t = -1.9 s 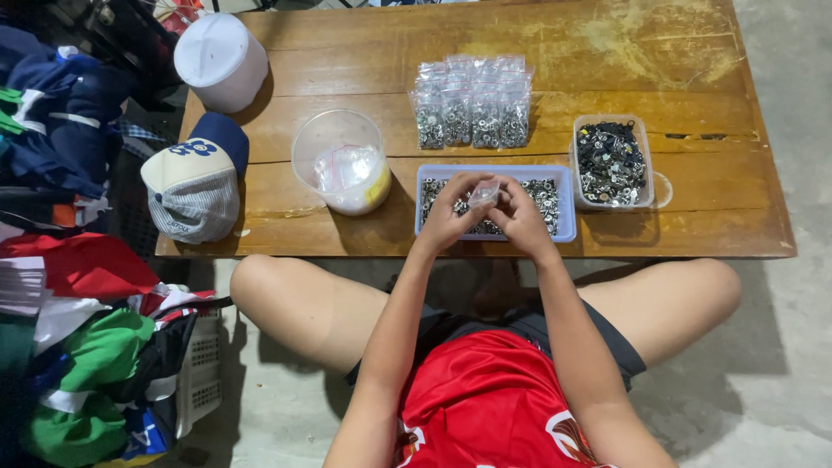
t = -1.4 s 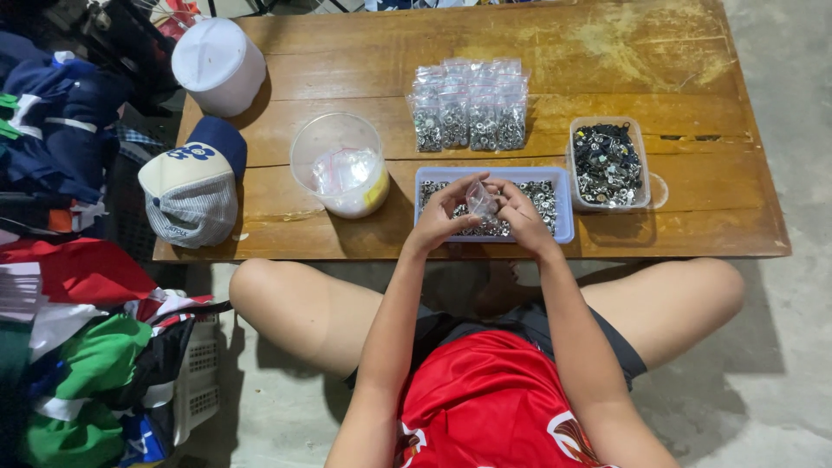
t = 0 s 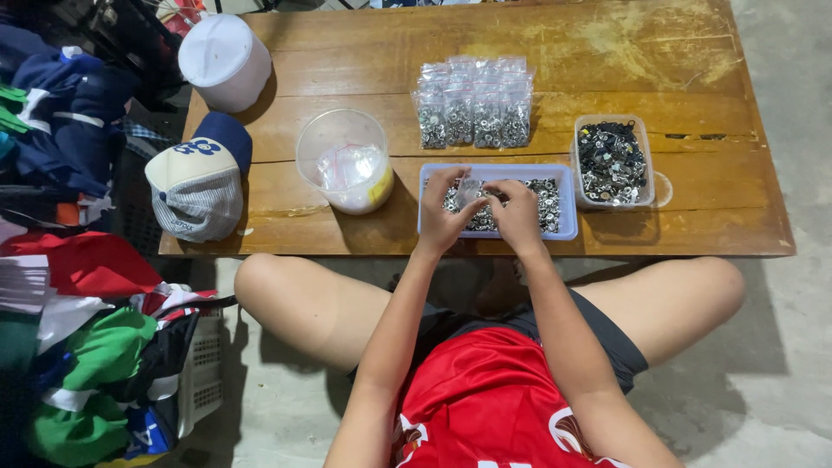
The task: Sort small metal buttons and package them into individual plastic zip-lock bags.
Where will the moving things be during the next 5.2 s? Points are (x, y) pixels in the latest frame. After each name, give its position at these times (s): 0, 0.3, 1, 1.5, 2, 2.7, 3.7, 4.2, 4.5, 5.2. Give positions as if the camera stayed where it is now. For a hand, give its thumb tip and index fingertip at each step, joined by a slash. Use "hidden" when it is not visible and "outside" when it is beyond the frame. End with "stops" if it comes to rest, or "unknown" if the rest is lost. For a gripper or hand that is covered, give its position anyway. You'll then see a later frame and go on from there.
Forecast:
left hand: (489, 199)/(468, 166) (489, 198)/(471, 169) (498, 209)/(480, 177) (495, 208)/(481, 179) (482, 192)/(468, 171) (466, 185)/(451, 162) (499, 200)/(478, 157) (496, 199)/(476, 160) (495, 199)/(474, 158) (496, 201)/(483, 169)
right hand: (488, 195)/(482, 186) (496, 189)/(490, 181) (503, 176)/(490, 171) (490, 189)/(475, 190) (495, 190)/(488, 183) (482, 211)/(479, 199) (504, 188)/(499, 179) (505, 192)/(504, 176) (505, 191)/(502, 177) (515, 179)/(511, 170)

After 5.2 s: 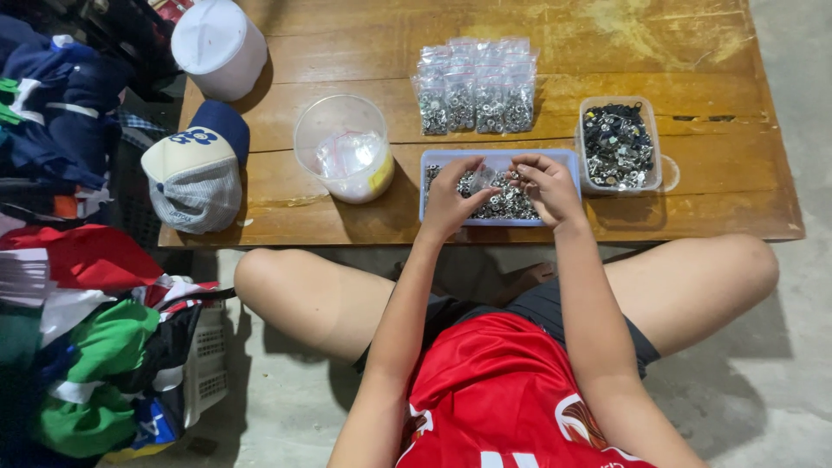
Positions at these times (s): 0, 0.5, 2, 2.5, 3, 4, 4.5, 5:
small clear zip-lock bag: (480, 179) (484, 189) (486, 189) (475, 185) (493, 180) (493, 167) (496, 168) (490, 182)
handful of silver metal buttons: (524, 178) (525, 155) hidden hidden hidden hidden hidden hidden
left hand: (499, 190)/(486, 157) (504, 203)/(491, 165) (500, 202)/(492, 167) (492, 188)/(472, 174) (501, 190)/(481, 167) (493, 184)/(485, 173) (494, 187)/(493, 169) (492, 187)/(497, 167)
right hand: (519, 166)/(515, 158) (542, 127)/(528, 132) (524, 141)/(478, 143) (496, 206)/(486, 171) (483, 199)/(491, 166) (494, 192)/(489, 179) (488, 192)/(489, 193) (501, 200)/(496, 204)

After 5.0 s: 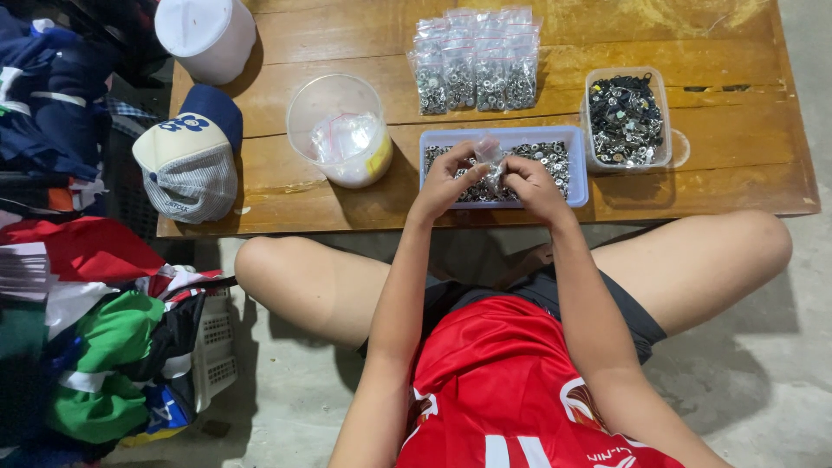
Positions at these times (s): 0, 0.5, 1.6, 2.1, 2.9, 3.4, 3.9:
small clear zip-lock bag: (490, 160) (460, 138) (438, 131) (464, 147) (475, 153) stops
left hand: (492, 165)/(497, 144) (467, 145)/(470, 135) (450, 137)/(435, 110) (484, 154)/(472, 125) (493, 165)/(482, 134) stops
right hand: (502, 179)/(497, 184) (501, 172)/(494, 158) (483, 164)/(478, 156) (493, 161)/(487, 150) (512, 149)/(510, 138) (516, 143)/(517, 144) (522, 136)/(515, 148)

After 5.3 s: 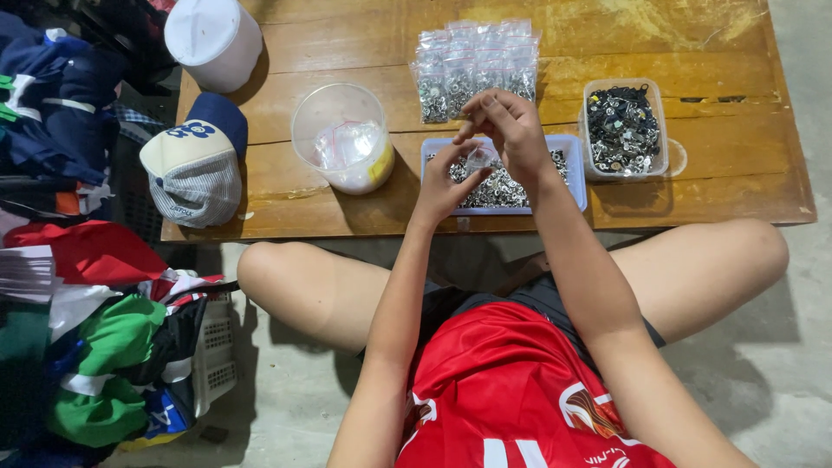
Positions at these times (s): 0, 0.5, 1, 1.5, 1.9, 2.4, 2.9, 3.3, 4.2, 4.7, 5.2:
small clear zip-lock bag: (476, 161) (473, 161) (473, 167) (484, 146) (457, 138) (432, 144) (453, 140) (451, 143) (460, 152) (484, 165) (494, 167)
handful of silver metal buttons: hidden hidden hidden hidden hidden hidden hidden hidden (522, 166) (530, 160) (524, 142)
left hand: (493, 171)/(483, 144) (490, 167)/(477, 146) (487, 168)/(466, 162) (492, 166)/(480, 148) (467, 152)/(463, 141) (409, 137)/(429, 125) (454, 145)/(453, 121) (458, 146)/(454, 121) (480, 158)/(463, 122) (504, 172)/(490, 139) (507, 177)/(499, 145)
right hand: (484, 96)/(462, 108) (499, 139)/(491, 123) (480, 190)/(474, 158) (486, 170)/(492, 140) (488, 159)/(492, 143) (478, 182)/(480, 158) (487, 177)/(483, 165) (492, 167)/(490, 153) (528, 146)/(514, 142) (551, 128)/(533, 130) (543, 115)/(525, 115)

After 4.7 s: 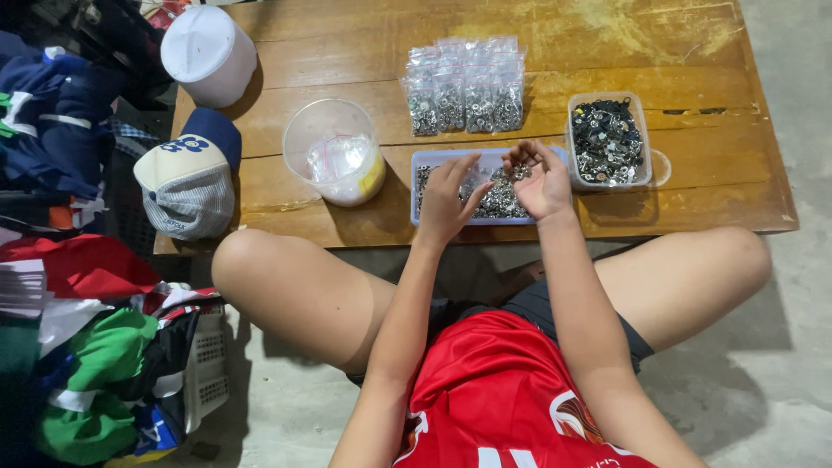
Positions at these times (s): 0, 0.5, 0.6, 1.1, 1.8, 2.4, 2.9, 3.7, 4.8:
small clear zip-lock bag: (474, 177) (485, 178) (485, 179) (483, 181) (452, 175) (467, 166) (465, 158) (463, 155) (446, 157)
handful of silver metal buttons: (520, 172) (513, 155) (511, 156) hidden hidden hidden hidden hidden hidden
left hand: (494, 184)/(480, 152) (497, 188)/(489, 157) (497, 188)/(489, 157) (495, 187)/(487, 158) (458, 166)/(432, 168) (473, 172)/(451, 160) (474, 174)/(463, 162) (472, 171)/(465, 168) (463, 169)/(450, 158)
right hand: (540, 141)/(523, 143) (531, 129)/(514, 128) (528, 131)/(511, 131) (513, 136)/(490, 140) (458, 200)/(456, 164) (468, 189)/(471, 151) (469, 183)/(470, 159) (469, 180)/(467, 173) (462, 185)/(466, 167)

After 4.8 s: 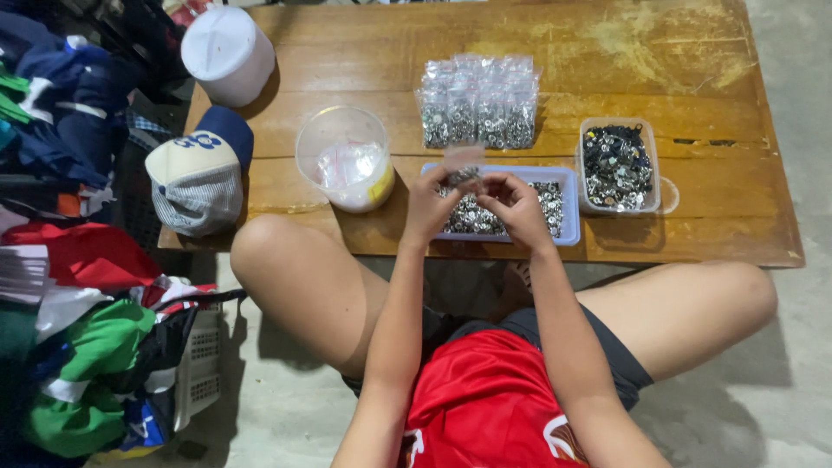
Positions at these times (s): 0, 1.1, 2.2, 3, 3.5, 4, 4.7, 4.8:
small clear zip-lock bag: (463, 169) (438, 132) stops
small clear zip-lock bag: hidden hidden hidden hidden hidden (344, 162) (325, 171) (330, 167)
left hand: (479, 182)/(466, 170) (433, 130)/(421, 118) (450, 147)/(448, 143) (446, 123)/(424, 127) (366, 175)/(356, 154) (340, 160)/(341, 150) (324, 144)/(312, 139) (332, 138)/(319, 134)
right hand: (477, 197)/(482, 180) (483, 198)/(480, 185) (486, 199)/(483, 186) (497, 193)/(493, 185) (485, 191)/(483, 187) stops

